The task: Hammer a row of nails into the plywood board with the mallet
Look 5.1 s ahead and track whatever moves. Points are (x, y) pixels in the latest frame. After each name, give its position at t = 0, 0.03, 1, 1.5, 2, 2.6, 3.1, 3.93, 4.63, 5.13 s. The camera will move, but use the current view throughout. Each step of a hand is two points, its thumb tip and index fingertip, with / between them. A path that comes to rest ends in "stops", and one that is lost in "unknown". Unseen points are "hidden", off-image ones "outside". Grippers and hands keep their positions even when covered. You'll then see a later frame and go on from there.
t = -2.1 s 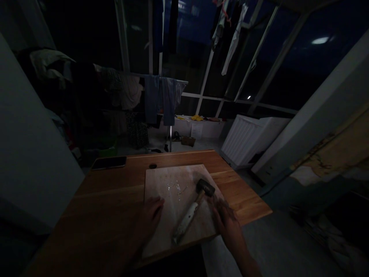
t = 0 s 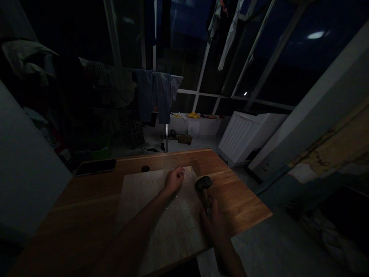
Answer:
black-headed mallet: (208, 208) (208, 208) (207, 205) (198, 192) (203, 206) (204, 205) (204, 206) (203, 205) (200, 197) (191, 193)
left hand: (182, 175)/(184, 171) (182, 175)/(185, 172) (184, 177)/(186, 172) (183, 177)/(185, 171) (179, 182)/(178, 181) (175, 200)/(174, 198) (174, 185)/(177, 182) (177, 178)/(180, 179) (178, 177)/(180, 173) (177, 179)/(180, 173)
right hand: (203, 206)/(205, 197) (203, 206)/(206, 197) (201, 194)/(198, 188) (193, 183)/(190, 178) (198, 195)/(197, 187) (198, 197)/(198, 188) (199, 197)/(198, 188) (198, 197)/(198, 188) (195, 188)/(193, 181) (184, 185)/(181, 180)

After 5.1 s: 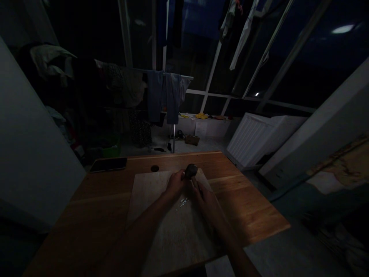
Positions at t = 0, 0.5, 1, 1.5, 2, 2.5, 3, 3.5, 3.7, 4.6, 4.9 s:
black-headed mallet: (201, 196) (211, 210) (211, 211) (211, 211) (211, 211) (196, 196) (201, 205) (206, 211) stops
left hand: (186, 180)/(189, 175) (185, 187)/(185, 186) (191, 201)/(189, 199) (180, 176)/(182, 175) (180, 182)/(183, 180) (179, 180)/(183, 173) (179, 181)/(183, 174) (184, 202)/(184, 197) (183, 206)/(183, 204) (169, 181)/(172, 184) (172, 181)/(175, 183)
right hand: (194, 188)/(191, 181) (207, 201)/(203, 191) (207, 201)/(205, 191) (207, 201)/(206, 192) (207, 202)/(205, 191) (190, 189)/(188, 180) (196, 198)/(195, 188) (201, 204)/(200, 194) stops

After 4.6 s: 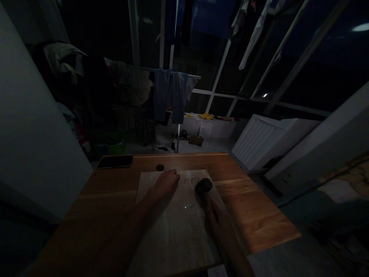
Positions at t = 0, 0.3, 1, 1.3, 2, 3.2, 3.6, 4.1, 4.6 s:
black-headed mallet: (212, 214) (212, 213) (212, 214) (212, 213) (200, 198) (213, 212) stops
left hand: (174, 181)/(177, 184) (177, 181)/(180, 182) (178, 180)/(182, 180) (179, 180)/(180, 180) (178, 180)/(180, 182) (178, 182)/(180, 176) (182, 210)/(190, 210) (181, 217)/(181, 219) (173, 188)/(178, 186)
right hand: (207, 206)/(206, 195) (207, 206)/(206, 197) (207, 207)/(207, 196) (208, 207)/(206, 197) (193, 189)/(190, 184) (209, 203)/(206, 194) stops

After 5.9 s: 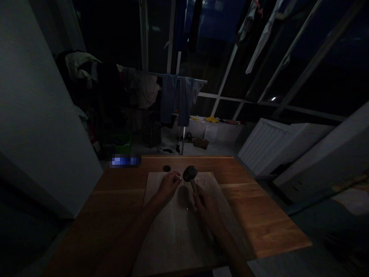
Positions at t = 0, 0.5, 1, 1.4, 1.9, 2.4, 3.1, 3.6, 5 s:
black-headed mallet: (199, 200) (196, 202) (214, 216) stops
left hand: (180, 180)/(181, 177) (179, 182)/(183, 176) (186, 187)/(187, 187) (189, 213)/(192, 213) (189, 216)/(188, 217) (191, 215)/(188, 217) (192, 217)/(190, 220) (173, 177)/(175, 176) (174, 181)/(176, 179)
right hand: (194, 192)/(192, 184) (191, 194)/(189, 184) (210, 209)/(208, 201) stops

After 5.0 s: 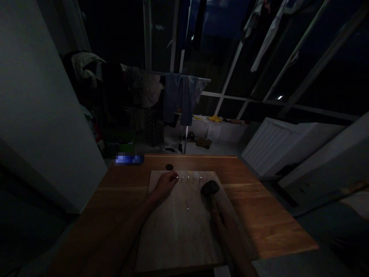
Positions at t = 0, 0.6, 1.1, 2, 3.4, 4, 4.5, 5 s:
black-headed mallet: (219, 215) (199, 197) (191, 197) (207, 213) (201, 206) (187, 199) (207, 214) (208, 214)
left hand: (177, 180)/(179, 178) (176, 180)/(178, 176) (176, 180)/(179, 175) (188, 211)/(189, 213) (172, 180)/(173, 175) (172, 180)/(174, 173) (187, 211)/(193, 213) (168, 183)/(172, 181)
right hand: (214, 208)/(212, 201) (193, 188)/(191, 182) (185, 191)/(181, 182) (203, 205)/(200, 197) (196, 198)/(193, 189) (181, 193)/(178, 185) (203, 206)/(199, 197) (204, 206)/(201, 197)

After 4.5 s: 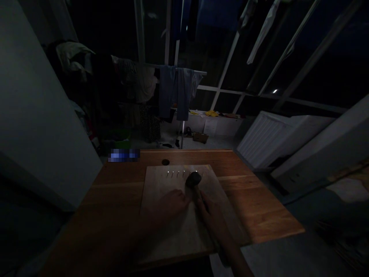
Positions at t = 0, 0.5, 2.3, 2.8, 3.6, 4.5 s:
black-headed mallet: (202, 205) (203, 205) (195, 209) stops
plywood board: (183, 205) (183, 205) (183, 205) (182, 207) (230, 196) (193, 206)
left hand: (183, 204)/(188, 205) (164, 177)/(168, 176) (161, 175)/(162, 168) (146, 200)/(147, 194) (213, 211)/(216, 197) (166, 184)/(164, 178)
right hand: (198, 198)/(194, 189) (198, 198)/(196, 190) (189, 200)/(189, 206) (210, 211)/(207, 201) (269, 209)/(274, 203) (230, 186)/(228, 182)

